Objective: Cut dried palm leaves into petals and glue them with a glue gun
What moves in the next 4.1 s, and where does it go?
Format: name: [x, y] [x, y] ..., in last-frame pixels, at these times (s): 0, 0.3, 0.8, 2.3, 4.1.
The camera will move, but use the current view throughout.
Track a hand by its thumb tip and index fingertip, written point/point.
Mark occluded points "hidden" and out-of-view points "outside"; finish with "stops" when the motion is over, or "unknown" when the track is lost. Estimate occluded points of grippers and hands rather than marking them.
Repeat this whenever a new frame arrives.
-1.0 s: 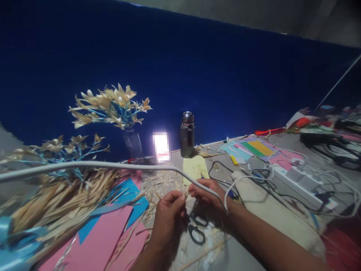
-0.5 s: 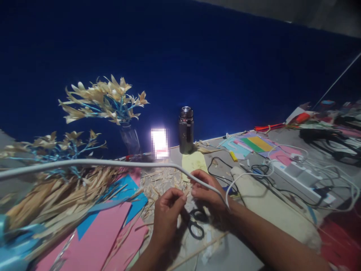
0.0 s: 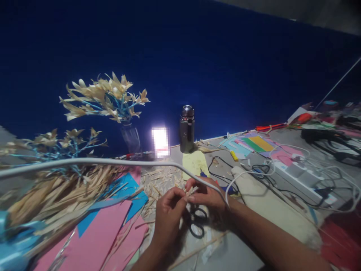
blue hot glue gun: [227, 190] [227, 190] [227, 190] [210, 186] [226, 147]
left hand: [189, 196]/[185, 203] [187, 195]/[183, 201] [189, 196]/[187, 199] [178, 183]/[173, 190] [221, 168]/[222, 174]
right hand: [188, 201]/[189, 190] [194, 194]/[193, 180] [190, 196]/[193, 192] [219, 193]/[217, 184] [246, 155]/[215, 152]

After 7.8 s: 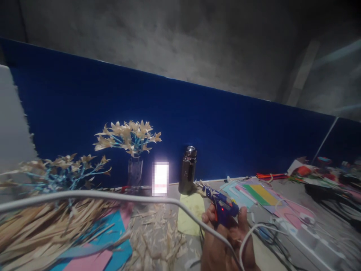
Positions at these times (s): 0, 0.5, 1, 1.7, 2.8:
left hand: [234, 241]/[231, 235] [226, 231]/[229, 230] [226, 228]/[235, 231] [227, 229]/[229, 225] [227, 227]/[229, 226]
right hand: [240, 206]/[214, 207] [236, 204]/[212, 203] [240, 203]/[215, 198] [236, 203]/[214, 198] [237, 204]/[214, 205]

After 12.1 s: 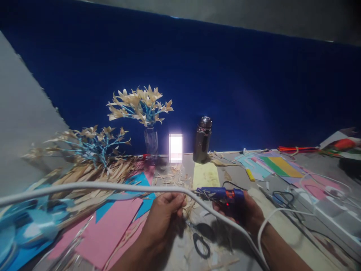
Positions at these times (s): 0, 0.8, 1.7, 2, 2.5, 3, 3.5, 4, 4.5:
blue hot glue gun: [226, 198] [224, 202] [223, 204] [225, 204] [225, 187] [213, 181] [194, 180] [187, 176] [190, 176]
left hand: [187, 194]/[184, 201] [188, 201]/[184, 205] [186, 202]/[182, 204] [186, 200]/[181, 204] [185, 197]/[180, 204] [212, 204]/[206, 204] [195, 192]/[188, 195] [191, 192]/[183, 190] [192, 193]/[187, 197]
right hand: [241, 194]/[217, 204] [238, 199]/[220, 204] [237, 204]/[216, 213] [238, 201]/[215, 205] [239, 192]/[214, 192] [212, 196]/[197, 182] [227, 175]/[225, 182] [214, 242]/[212, 242] [229, 237]/[226, 233]

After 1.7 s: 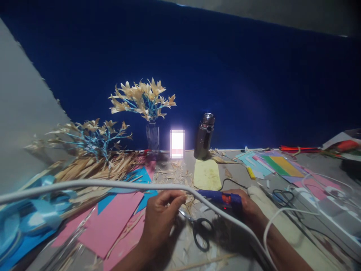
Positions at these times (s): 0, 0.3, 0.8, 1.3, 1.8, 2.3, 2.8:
blue hot glue gun: [225, 200] [226, 200] [226, 183] [214, 178] [196, 176] [190, 171] [192, 172]
left hand: [187, 197]/[183, 199] [187, 196]/[182, 199] [186, 193]/[181, 199] [214, 200]/[207, 199] [197, 187]/[190, 190] [193, 187]/[184, 186] [194, 189]/[188, 193]
right hand: [239, 200]/[217, 209] [239, 198]/[215, 201] [241, 189]/[215, 188] [214, 192]/[198, 178] [228, 172]/[226, 179] [213, 236]/[212, 237] [229, 232]/[226, 228]

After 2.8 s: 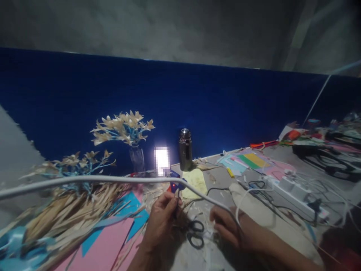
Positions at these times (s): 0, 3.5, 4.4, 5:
blue hot glue gun: [175, 183] [187, 186] [200, 185] [195, 190]
left hand: [178, 197]/[175, 203] [192, 206]/[189, 213] [163, 194]/[162, 200] [166, 195]/[166, 202]
right hand: [215, 229]/[213, 228] [214, 209]/[214, 205] [207, 178]/[200, 199] [203, 188]/[199, 210]

